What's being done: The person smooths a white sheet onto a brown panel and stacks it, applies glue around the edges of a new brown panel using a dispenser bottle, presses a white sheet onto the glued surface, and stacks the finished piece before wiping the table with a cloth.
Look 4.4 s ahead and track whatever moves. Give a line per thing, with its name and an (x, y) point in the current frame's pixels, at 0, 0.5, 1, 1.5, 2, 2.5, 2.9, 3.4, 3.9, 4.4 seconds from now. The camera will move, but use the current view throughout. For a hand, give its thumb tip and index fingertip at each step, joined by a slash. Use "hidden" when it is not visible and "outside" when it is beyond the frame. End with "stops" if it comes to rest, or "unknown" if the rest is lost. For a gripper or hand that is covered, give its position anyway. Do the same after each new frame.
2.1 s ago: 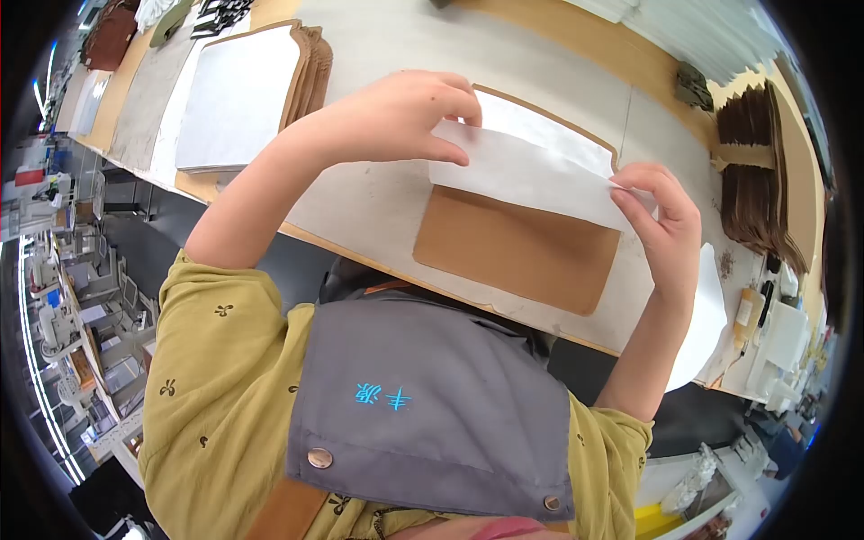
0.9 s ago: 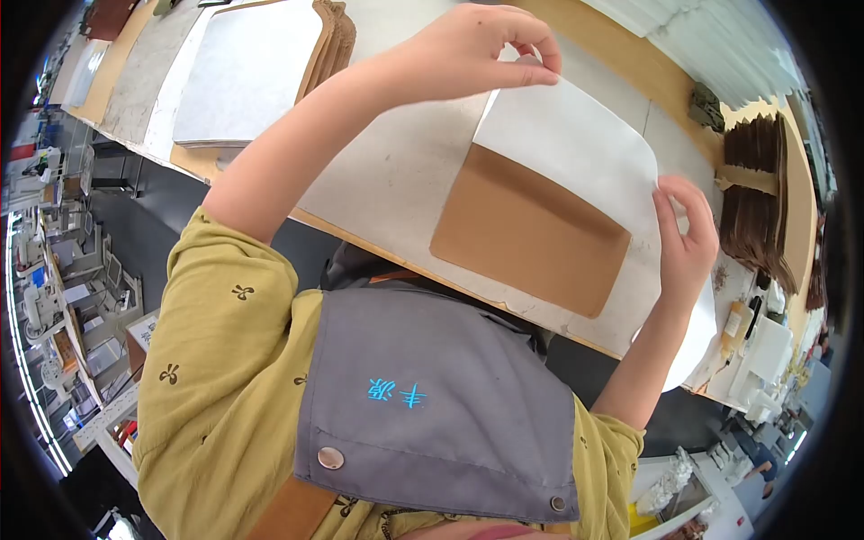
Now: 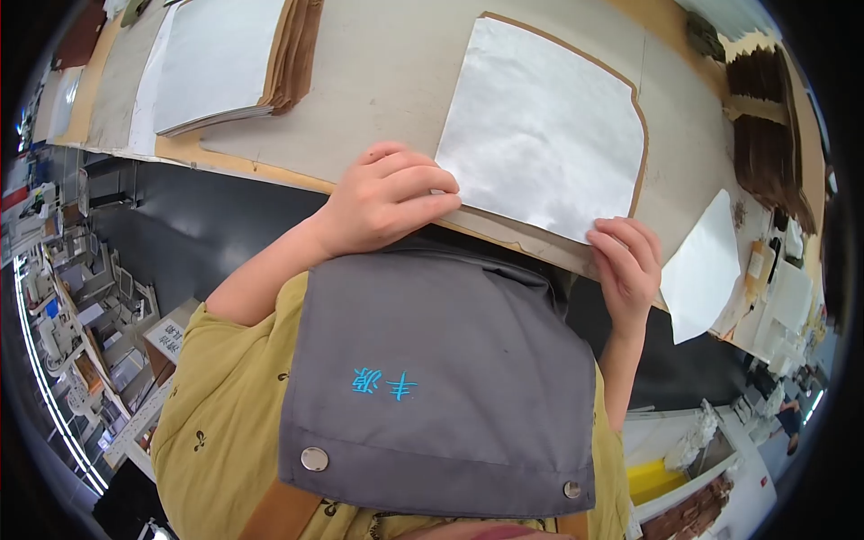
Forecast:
left hand: (434, 202)/(454, 201) (446, 222)/(469, 164) (435, 247)/(475, 172) (530, 234)/(593, 171) (588, 243)/(614, 221) (598, 215)/(605, 215) (600, 237)/(618, 226) (545, 266)/(597, 207) (596, 177)/(617, 109) (618, 246)/(642, 171)
right hand: (593, 245)/(595, 235) (595, 242)/(599, 233) (603, 249)/(608, 234) (609, 258)/(610, 242) (609, 260)/(617, 243) (620, 244)/(642, 229) (628, 244)/(636, 222) (629, 249)/(630, 225) (667, 250)/(675, 240) (664, 251)/(674, 243)

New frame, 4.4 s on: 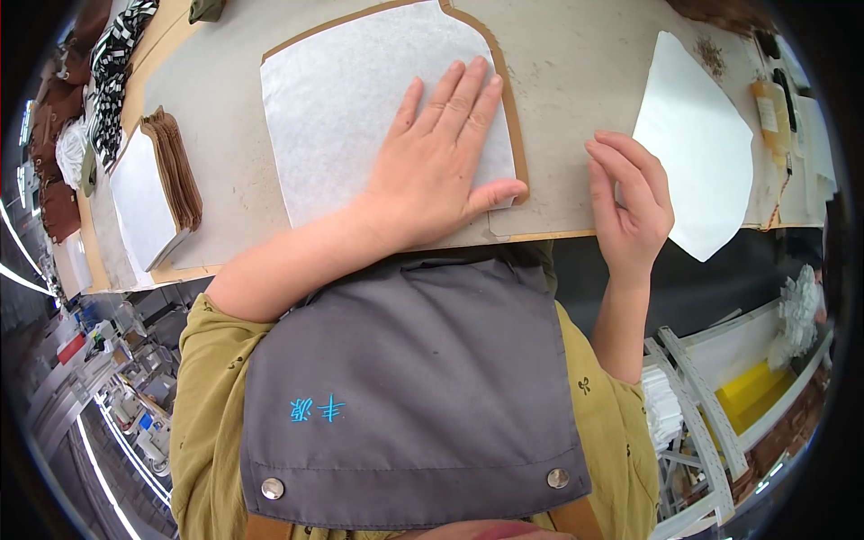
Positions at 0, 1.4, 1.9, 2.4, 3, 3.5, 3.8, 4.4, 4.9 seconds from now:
left hand: (516, 189)/(491, 81) (416, 173)/(458, 108) (424, 116)/(477, 78) (434, 82)/(466, 38) (430, 247)/(487, 192) (430, 253)/(489, 210) (450, 244)/(505, 187) (393, 55)/outside (296, 49)/(257, 7)

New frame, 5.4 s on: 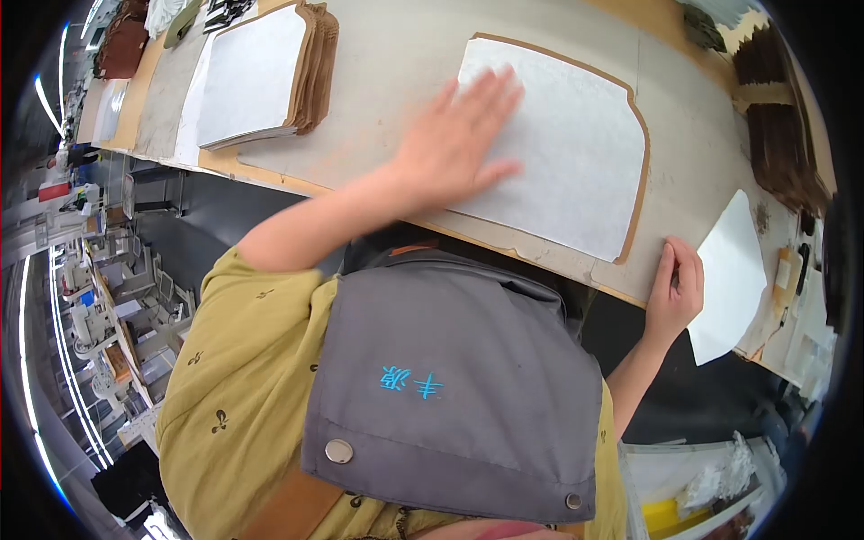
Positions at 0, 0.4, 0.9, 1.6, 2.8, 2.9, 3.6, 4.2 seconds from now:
white lining sheet: (551, 148) (551, 148) (546, 150) (569, 114) (574, 158) (573, 161) (563, 147) (552, 142)
brown panel: (555, 146) (555, 146) (551, 150) (576, 112) (575, 153) (573, 155) (567, 142) (555, 137)
left hand: (512, 158)/(509, 81) (496, 130)/(505, 66) (572, 85)/(565, 52) (495, 4)/(489, 5) (468, 77)/(470, 77) (470, 75)/(474, 78) (474, 66)/(465, 70) (482, 45)/(467, 46)
right hand: (670, 246)/(671, 242) (669, 248)/(673, 245) (670, 251)/(678, 246) (663, 223)/(663, 214) (707, 228)/(704, 225) (705, 225)/(701, 223) (683, 231)/(681, 237) (665, 239)/(663, 245)

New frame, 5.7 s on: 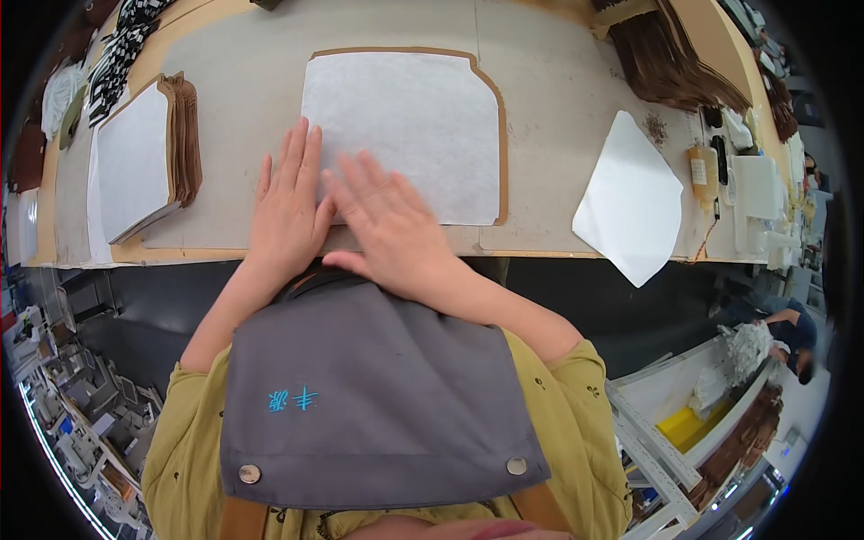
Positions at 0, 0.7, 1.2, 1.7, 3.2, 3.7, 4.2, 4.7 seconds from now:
white lining sheet: (402, 138) (402, 138) (402, 138) (402, 138) (394, 136) (349, 107) (122, 135) (145, 150)
brown panel: (406, 135) (406, 135) (406, 135) (406, 135) (399, 133) (356, 103) (125, 132) (148, 147)
left hand: (334, 188)/(315, 130) (339, 197)/(313, 137) (299, 149)/(269, 96) (338, 108)/(322, 50) (310, 57)/(318, 67) (262, 110)/(265, 89) (73, 171)/(84, 161) (100, 180)/(107, 176)
right hand: (338, 252)/(344, 167) (436, 198)/(498, 142) (485, 183)/(544, 131) (504, 162)/(562, 125) (520, 164)/(548, 132) (523, 165)/(545, 133) stops

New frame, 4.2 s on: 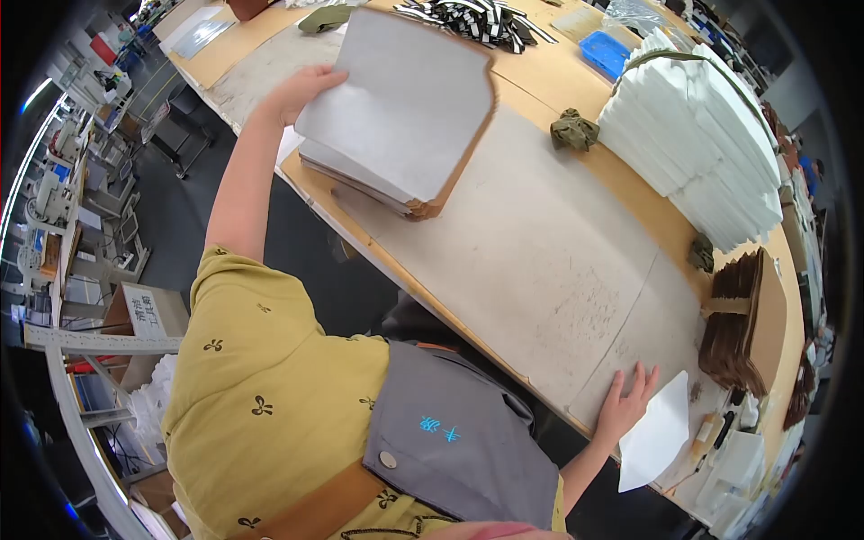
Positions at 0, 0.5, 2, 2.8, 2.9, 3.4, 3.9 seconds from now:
white lining sheet: (401, 105) (386, 129) (375, 142) stops
brown panel: (405, 107) (390, 129) (379, 143) stops
crumpled olive green cloth: (574, 131) (574, 131) (574, 131) (574, 131) (574, 131) (559, 120) (466, 128)
left hand: (350, 76)/(358, 80) (343, 105)/(346, 109) (540, 404)/(588, 386) (451, 130)/(464, 100) (439, 102)/(448, 78) (436, 111)/(437, 86) (435, 112)/(434, 86)
right hand: (623, 375)/(641, 365) (623, 375)/(640, 366) (589, 310)/(542, 271) (581, 232)/(605, 202) (575, 184)/(598, 150) (562, 131)/(562, 110) (489, 150)/(468, 125)

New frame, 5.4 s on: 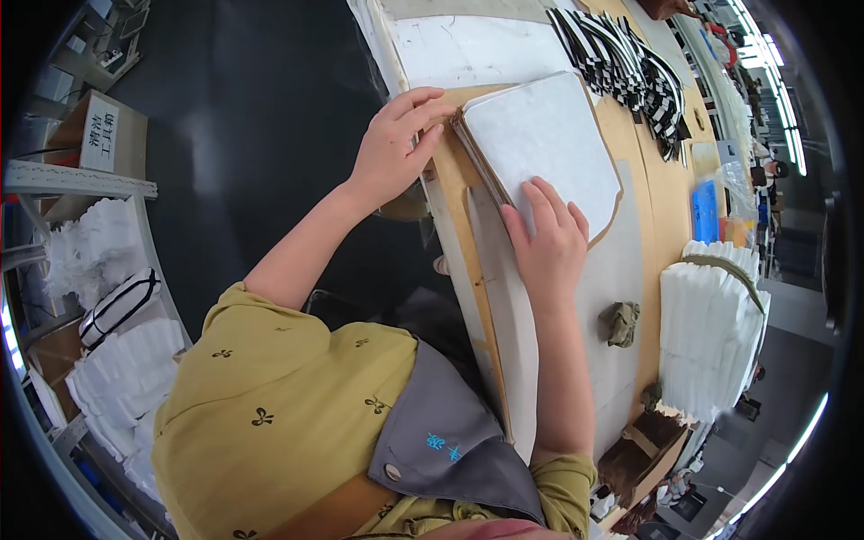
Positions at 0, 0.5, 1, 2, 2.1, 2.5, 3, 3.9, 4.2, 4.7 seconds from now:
white lining sheet: (543, 151) (556, 149) (549, 144) (552, 146) (554, 145) (571, 142) (571, 235) (542, 162) stops
brown panel: (545, 154) (559, 152) (552, 146) (555, 149) (556, 148) (532, 129) (589, 160) (544, 165) stops
left hand: (435, 130)/(452, 113) (450, 125)/(466, 102) (462, 113)/(470, 100) (469, 120)/(474, 107) (470, 125)/(478, 111) (470, 141)/(505, 125) (472, 145)/(501, 132) (462, 137)/(479, 100) (539, 249)/(567, 234) (539, 371)/(559, 379)
right hand: (510, 209)/(530, 188) (534, 201)/(532, 192) (524, 201)/(528, 194) (491, 152)/(510, 146) (491, 148)/(511, 141) (530, 142)/(533, 143) (625, 177)/(619, 175) (617, 253)/(610, 243) (615, 354)/(607, 347) (596, 407)/(599, 405)

